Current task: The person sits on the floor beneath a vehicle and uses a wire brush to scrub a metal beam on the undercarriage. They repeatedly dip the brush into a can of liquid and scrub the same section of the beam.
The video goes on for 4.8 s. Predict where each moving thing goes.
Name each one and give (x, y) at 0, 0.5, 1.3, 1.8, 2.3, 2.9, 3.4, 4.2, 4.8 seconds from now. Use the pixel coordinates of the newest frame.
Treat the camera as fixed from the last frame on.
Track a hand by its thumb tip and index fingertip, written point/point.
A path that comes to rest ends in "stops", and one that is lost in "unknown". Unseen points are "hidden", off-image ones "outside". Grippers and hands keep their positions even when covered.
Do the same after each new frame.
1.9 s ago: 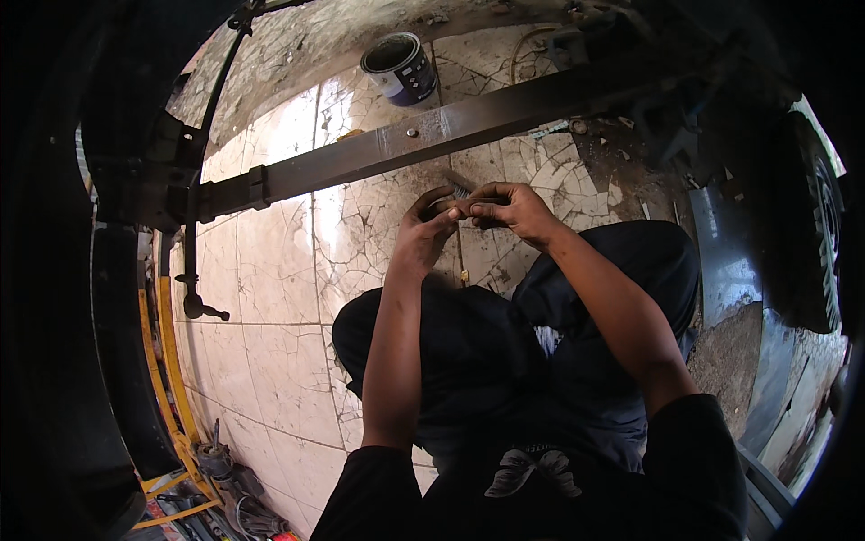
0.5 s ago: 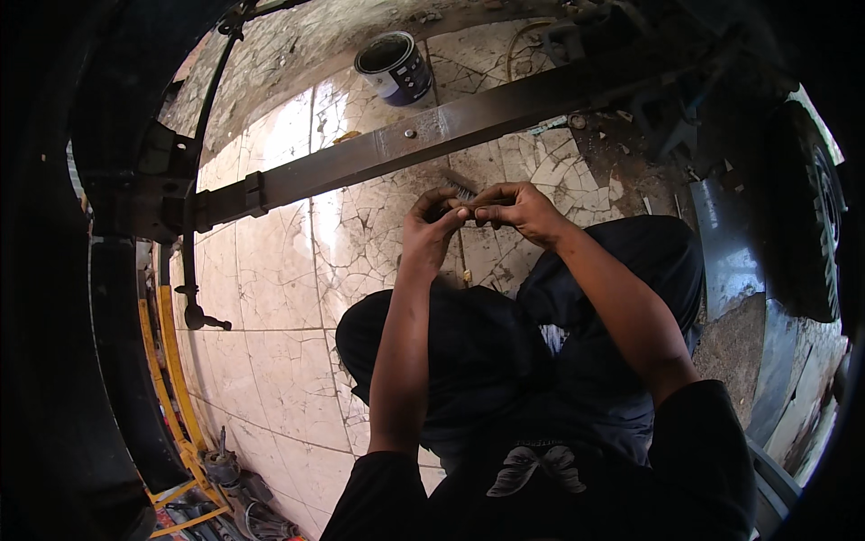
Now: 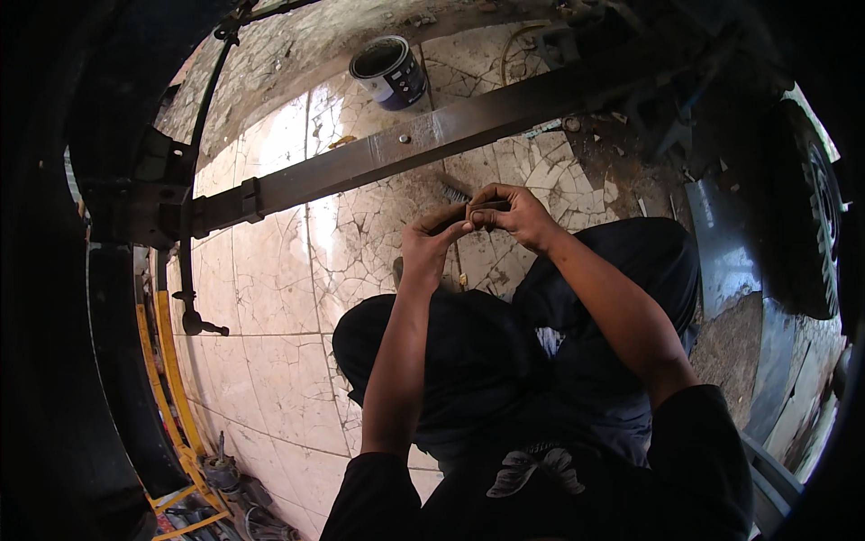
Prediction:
small folded piece of sandpaper: (473, 211) (461, 210) (455, 118) (449, 108) (462, 120) (447, 106) (462, 124) (460, 117) (447, 105)
left hand: (467, 222)/(465, 208) (461, 213)/(457, 204) (429, 178)/(456, 179) (400, 174)/(449, 171) (398, 174)/(443, 173) (403, 177)/(426, 196) (398, 177)/(420, 200) (399, 174)/(420, 195) (415, 172)/(436, 191)
right hand: (473, 218)/(470, 208) (468, 209)/(464, 200) (456, 131)/(447, 115) (446, 126)/(443, 114) (454, 134)/(447, 122) (444, 119)/(440, 109) (452, 132)/(448, 123) (450, 124)/(448, 117) (447, 117)/(445, 108)

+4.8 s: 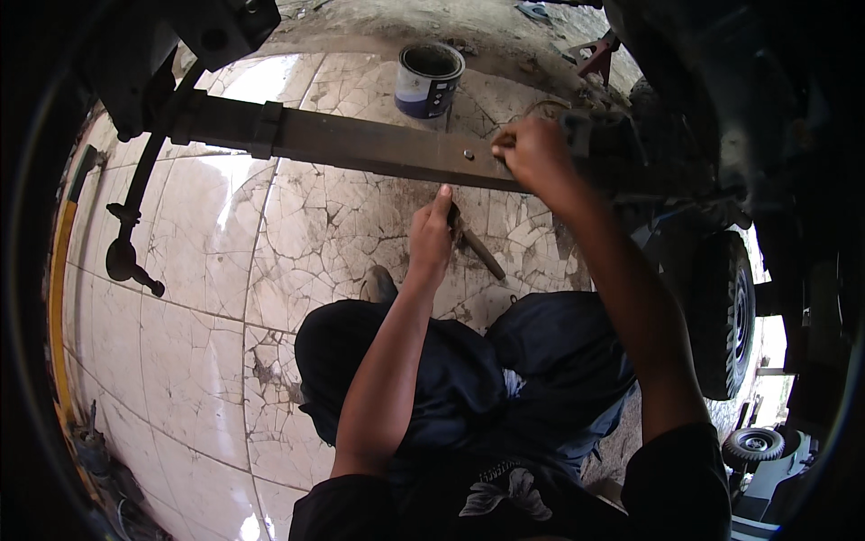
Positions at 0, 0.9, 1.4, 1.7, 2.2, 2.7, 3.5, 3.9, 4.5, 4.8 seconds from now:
small folded piece of sandpaper: (504, 142) (513, 165) (512, 157) (514, 158) (523, 160) (506, 130) (503, 136) (499, 138) (503, 156) (502, 173)
left hand: (447, 188)/(456, 214) (436, 185)/(446, 213) (439, 183)/(449, 212) (435, 181)/(451, 211) (443, 182)/(456, 204) (438, 184)/(449, 203) (436, 182)/(449, 203) (433, 182)/(447, 201) (429, 182)/(441, 199) (425, 184)/(438, 202)
right hand: (499, 152)/(499, 143) (498, 168)/(498, 157) (498, 162)/(499, 148) (499, 161)/(499, 149) (500, 165)/(504, 155) (493, 147)/(497, 136) (490, 147)/(491, 139) (487, 147)/(487, 136) (484, 155)/(487, 147) (485, 164)/(490, 155)

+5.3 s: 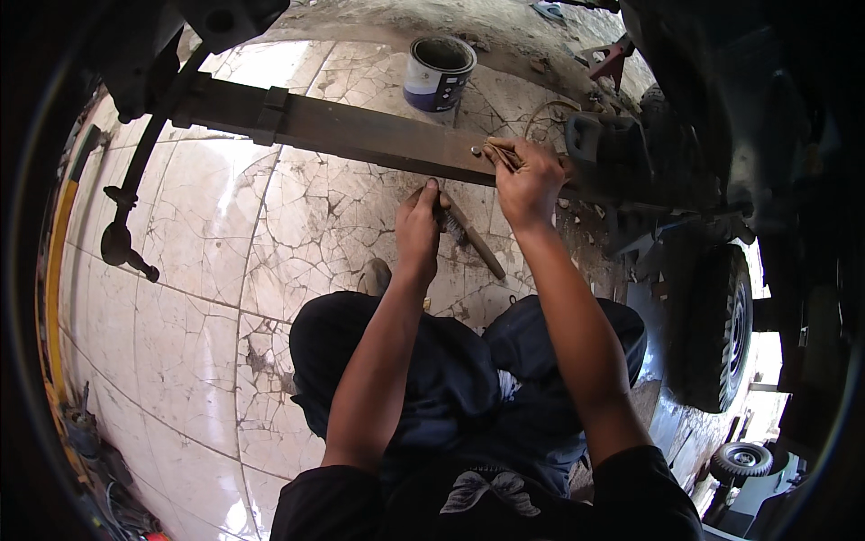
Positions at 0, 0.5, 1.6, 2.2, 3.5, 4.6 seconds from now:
small folded piece of sandpaper: (504, 157) (516, 262) (465, 248) (459, 235) (500, 152) (501, 138)
left hand: (430, 182)/(441, 202) (466, 215)/(460, 227) (467, 248)/(459, 236) (463, 243)/(455, 221) (516, 161)/(515, 146) (511, 147)/(517, 137)
right hand: (489, 158)/(493, 149) (500, 258)/(505, 252) (472, 245)/(472, 238) (472, 242)/(466, 231) (489, 230)/(468, 223) (486, 230)/(465, 227)

